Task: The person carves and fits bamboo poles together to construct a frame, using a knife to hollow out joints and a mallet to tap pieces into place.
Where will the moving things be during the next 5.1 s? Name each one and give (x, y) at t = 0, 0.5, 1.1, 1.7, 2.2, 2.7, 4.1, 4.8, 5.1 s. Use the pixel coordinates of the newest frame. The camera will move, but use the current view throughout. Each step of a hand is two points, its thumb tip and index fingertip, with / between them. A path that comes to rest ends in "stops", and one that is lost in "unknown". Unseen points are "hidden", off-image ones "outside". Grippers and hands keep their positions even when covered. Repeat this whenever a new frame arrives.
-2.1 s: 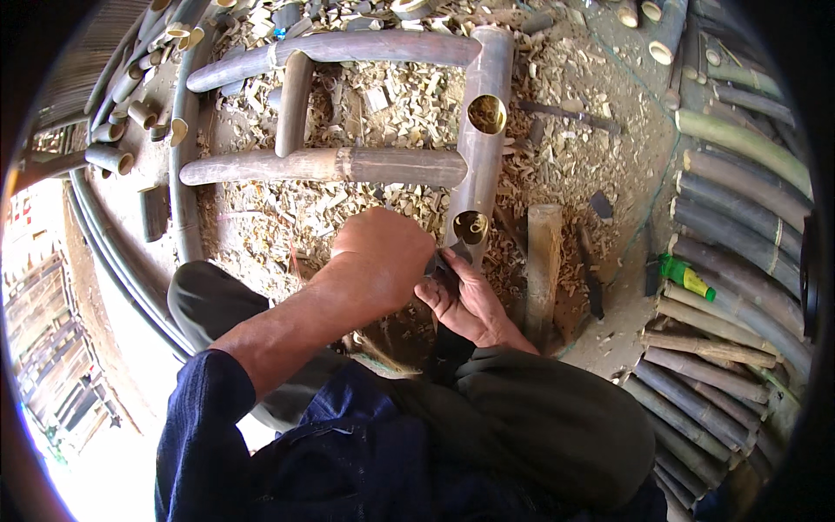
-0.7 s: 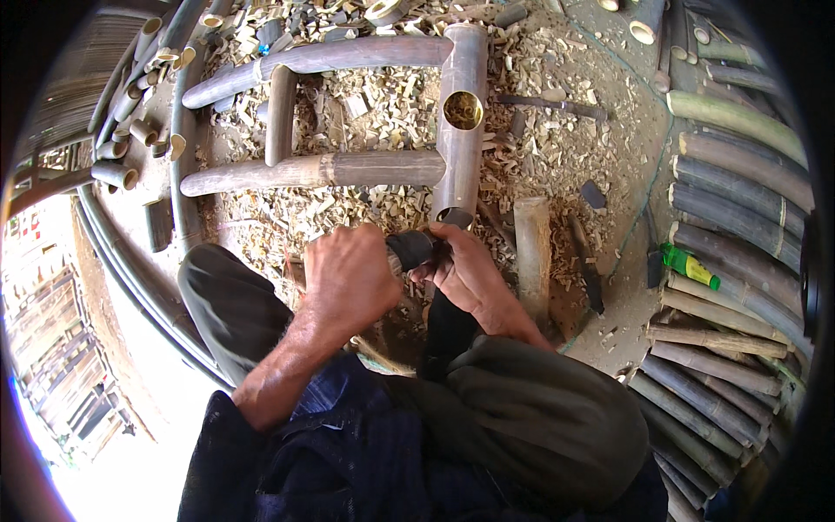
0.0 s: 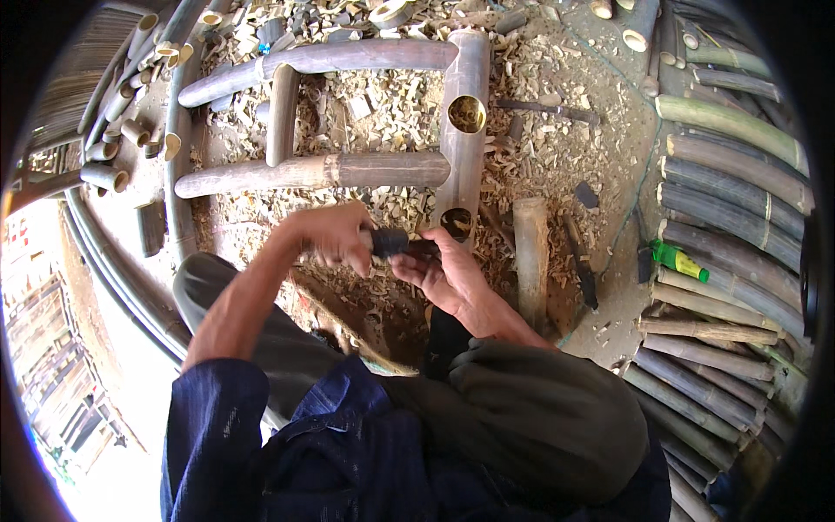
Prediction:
curved carving knife with black-wrapped handle: (395, 243) (468, 306) (440, 228) (482, 196) (514, 172) (465, 243) (480, 239) (472, 236) (553, 189)
left hand: (366, 276)/(357, 263) (487, 331)/(478, 314) (396, 235)/(394, 228) (519, 270)/(567, 231) (504, 214)/(473, 151) (506, 296)/(534, 243) (526, 270)/(543, 208) (500, 286)/(534, 233) (320, 161)/(305, 145)
right hand: (427, 230)/(412, 237) (462, 271)/(477, 276) (449, 219)/(427, 216) (511, 255)/(517, 243) (483, 200)/(489, 201) (487, 277)/(484, 263) (518, 248)/(512, 231) (475, 273)/(475, 265) (553, 213)/(560, 200)

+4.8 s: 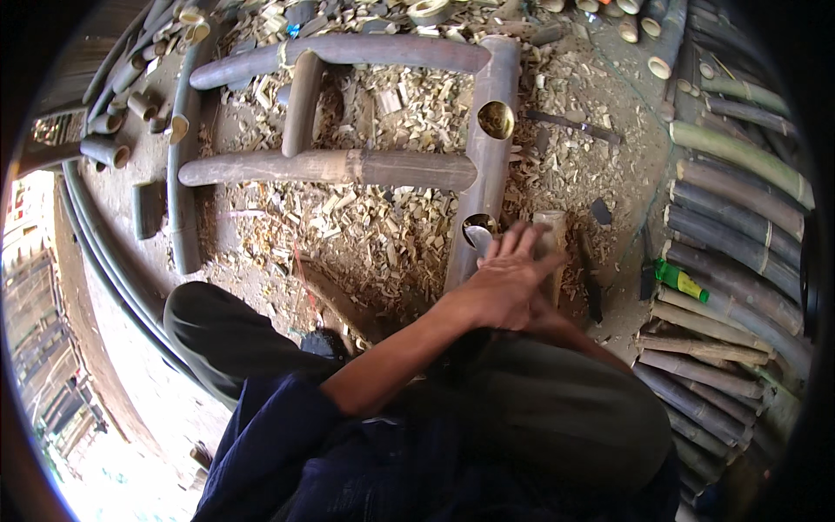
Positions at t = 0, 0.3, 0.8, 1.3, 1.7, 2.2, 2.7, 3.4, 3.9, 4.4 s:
curved carving knife with black-wrapped handle: (485, 244) (566, 201) (586, 206) stops
long dark bamboo pole: hidden outside outside outside (484, 90) (538, 113) (669, 169) hidden hidden (653, 393)
left hand: (513, 295)/(548, 244) (335, 158)/(318, 141) outside (396, 174)/(427, 173) (395, 396)/(341, 365) (421, 395)/(409, 367) (476, 298)/(446, 242) unknown
right hand: (484, 281)/(483, 273) (562, 224)/(569, 212) (553, 210)/(574, 188) (523, 161)/(522, 148) (442, 102)/(451, 104) (480, 111)/(476, 105) (736, 93)/(685, 52) (675, 413)/(738, 325) unknown

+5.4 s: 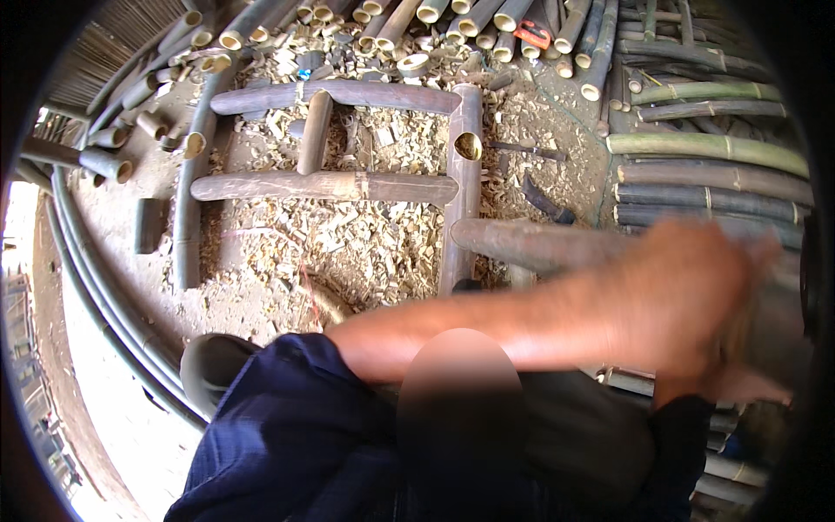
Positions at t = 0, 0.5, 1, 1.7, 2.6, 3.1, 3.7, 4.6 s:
long dark bamboo pole: (626, 261) (678, 191) (729, 202) (736, 271) (673, 120) (486, 87) (453, 75) outside
left hand: (709, 330)/(738, 250) (593, 255)/(642, 191) (557, 265)/(577, 180) (592, 294)/(616, 242) (408, 361)/(365, 331) (398, 389)/(363, 363) (388, 310)/(348, 291) (343, 117)/(332, 118)

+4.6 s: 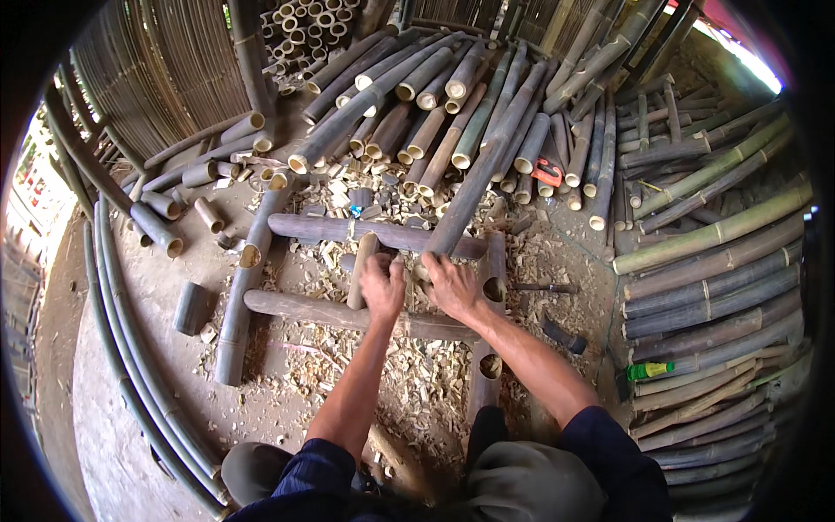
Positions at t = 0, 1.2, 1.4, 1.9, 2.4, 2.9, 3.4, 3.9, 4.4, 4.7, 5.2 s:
long dark bamboo pole: (488, 159) (515, 110) (515, 139) (515, 139) (515, 139) (515, 139) (515, 139) hidden hidden hidden hidden
long metal chisel: (544, 287) (544, 287) (544, 287) (544, 287) (546, 293) (579, 376) (522, 361) (450, 342) (465, 350) (472, 360) (475, 376)
pale wooden club mallet: (543, 398) (543, 398) (543, 398) (543, 398) (543, 398) (543, 398) (555, 404) (575, 390) (494, 339) (489, 365) (525, 354)
left hand: (399, 262)/(387, 260) (371, 295)/(353, 283) (373, 294)/(356, 285) (376, 279)/(348, 276) (455, 361)/(450, 340) (540, 384)/(545, 339) (545, 334)/(542, 326) (437, 310)/(446, 318) (465, 324)/(462, 320) (468, 331)/(466, 320) (477, 356)/(481, 362)
right hand: (431, 281)/(430, 259) (504, 158)/(512, 148) (506, 184)/(513, 171) (589, 316)/(587, 302) (569, 308)/(569, 293) (577, 356)/(591, 347) (553, 387)/(572, 364) (569, 413)/(589, 370) (535, 379)/(509, 317) (536, 365)/(478, 335) (561, 377)/(527, 327)

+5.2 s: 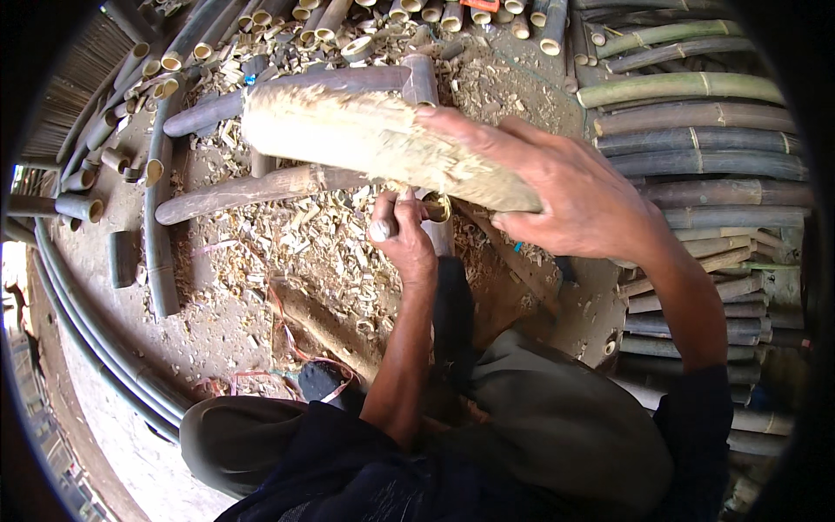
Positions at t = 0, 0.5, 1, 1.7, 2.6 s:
long metal chisel: (399, 218) (394, 219) hidden hidden (499, 202)
pale wooden club mallet: (424, 150) (428, 169) (478, 199) (458, 195) (521, 158)
left hand: (403, 194)/(411, 202) (396, 200)/(405, 201) (412, 194)/(404, 174) (444, 187)/(427, 164) (522, 211)/(524, 194)
right hand: (515, 202)/(436, 121) (515, 209)/(435, 140) (507, 217)/(421, 181) (523, 223)/(452, 167) (558, 231)/(548, 135)

